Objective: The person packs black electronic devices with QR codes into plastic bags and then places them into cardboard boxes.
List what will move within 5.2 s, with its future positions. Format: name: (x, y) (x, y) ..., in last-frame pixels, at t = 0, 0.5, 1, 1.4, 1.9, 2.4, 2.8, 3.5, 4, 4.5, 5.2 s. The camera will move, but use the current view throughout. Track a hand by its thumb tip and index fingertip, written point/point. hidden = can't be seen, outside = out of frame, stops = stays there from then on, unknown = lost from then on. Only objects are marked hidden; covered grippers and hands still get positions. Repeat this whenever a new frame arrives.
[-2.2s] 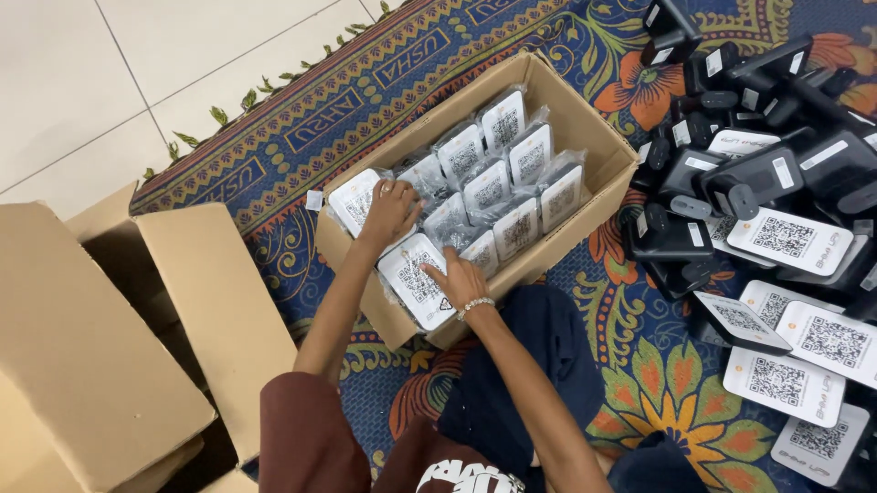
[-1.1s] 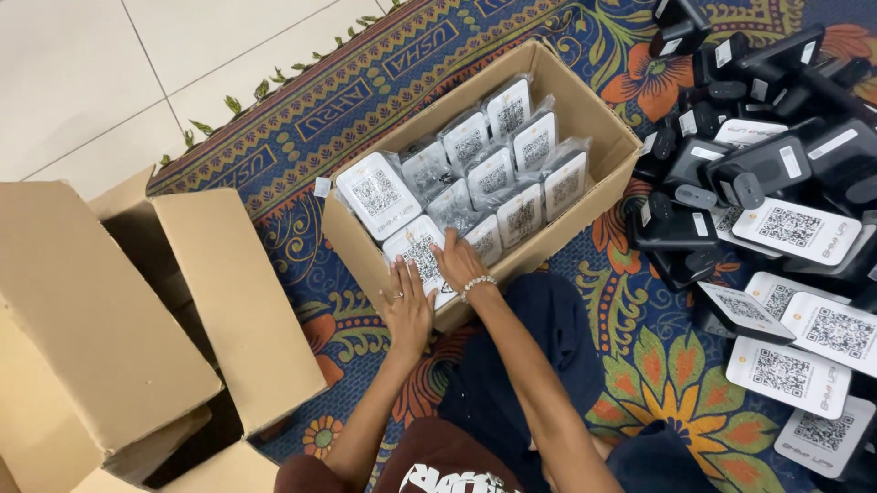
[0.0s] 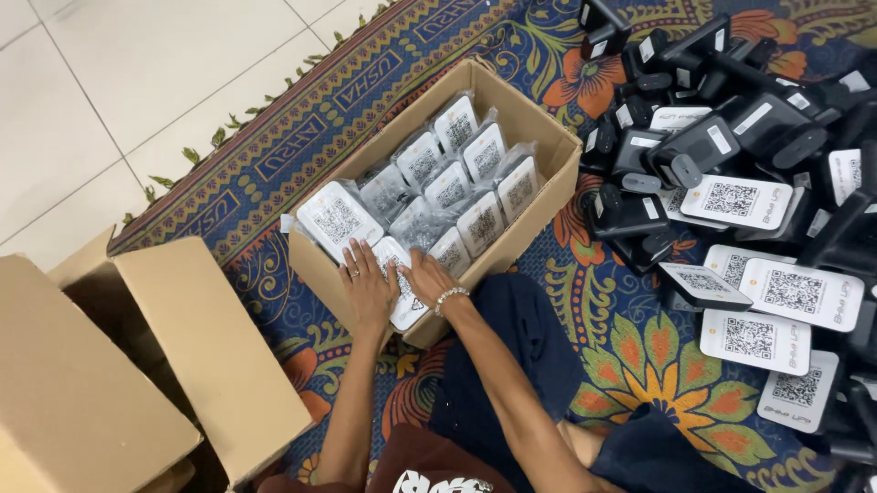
QR code device wrapped in plastic: (397, 281) (436, 280) (513, 325) stops
black device with white QR code face: (703, 285) (703, 285) (703, 285) (726, 301) (663, 354) (696, 393) (735, 420) stops
clear plastic bag: hidden hidden hidden hidden hidden hidden hidden outside outside outside (778, 489)
left hand: (390, 263)/(360, 242) (449, 275)/(429, 246) (636, 324)/(678, 311) (700, 283)/(715, 308) (672, 345)/(681, 329) (681, 361)/(718, 367) outside outside outside (708, 441)/(714, 432) outside
right hand: (401, 266)/(414, 253) (470, 321)/(467, 292) (652, 419)/(683, 410) (619, 431)/(646, 409) (615, 415)/(642, 396) (680, 435)/(685, 423) outside outside outside outside outside

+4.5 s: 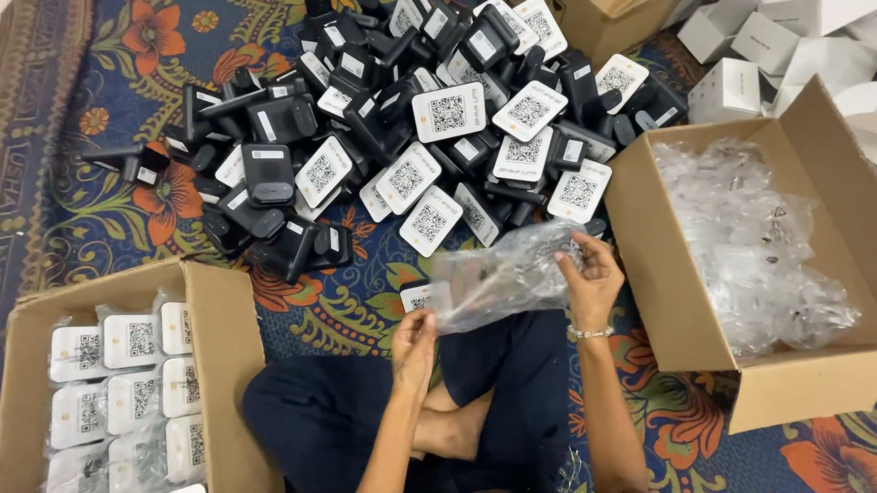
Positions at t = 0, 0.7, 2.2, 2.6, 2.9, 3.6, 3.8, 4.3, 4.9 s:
clear plastic bag: (502, 279) (442, 317) (459, 350) (454, 346) (448, 342) (437, 349) (430, 384) (370, 373) (397, 342)
left hand: (434, 321)/(432, 311) (464, 367)/(440, 339) (430, 333)/(412, 305) (411, 320)/(409, 312) (381, 320)/(387, 321) (383, 322)/(365, 306) (436, 284)/(430, 268) (354, 221)/(366, 226) (372, 209)/(377, 213)
right hand: (555, 257)/(571, 237) (481, 278)/(479, 259) (487, 258)/(485, 259) (480, 256)/(482, 256) (484, 259)/(483, 257) (473, 270)/(476, 270) (454, 276)/(455, 273) (504, 353)/(478, 319) (410, 411)/(423, 386)

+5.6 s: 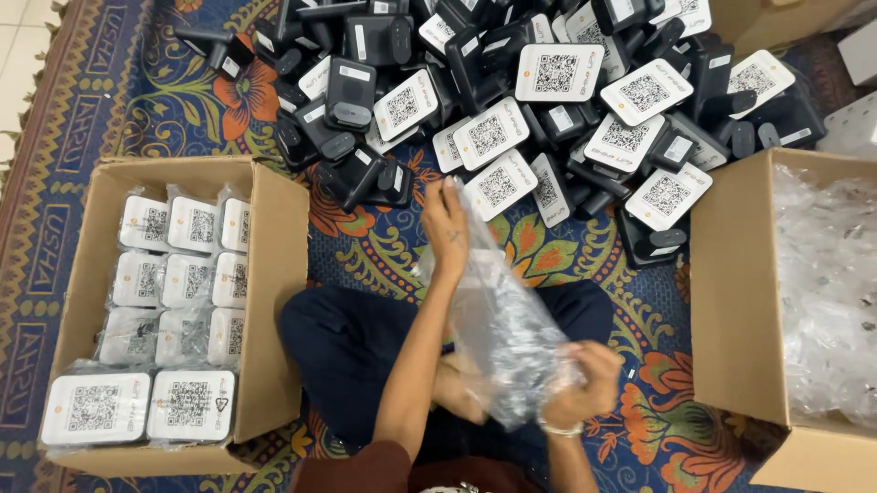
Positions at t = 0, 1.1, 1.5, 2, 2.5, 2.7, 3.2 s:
clear plastic bag: (502, 318) (557, 303) (551, 307) (563, 317) (541, 315) (535, 323) (522, 338)
left hand: (447, 182)/(450, 187) (497, 233)/(498, 235) (495, 260)/(491, 245) (490, 289)/(491, 295) (463, 280)/(464, 285) (450, 308)/(454, 301) (456, 324)/(470, 314)
right hand: (567, 348)/(574, 348) (637, 307)/(637, 305) (599, 346)/(597, 332) (580, 411)/(568, 368) (568, 395)/(566, 400) (583, 367)/(572, 370) (584, 342)/(573, 340)

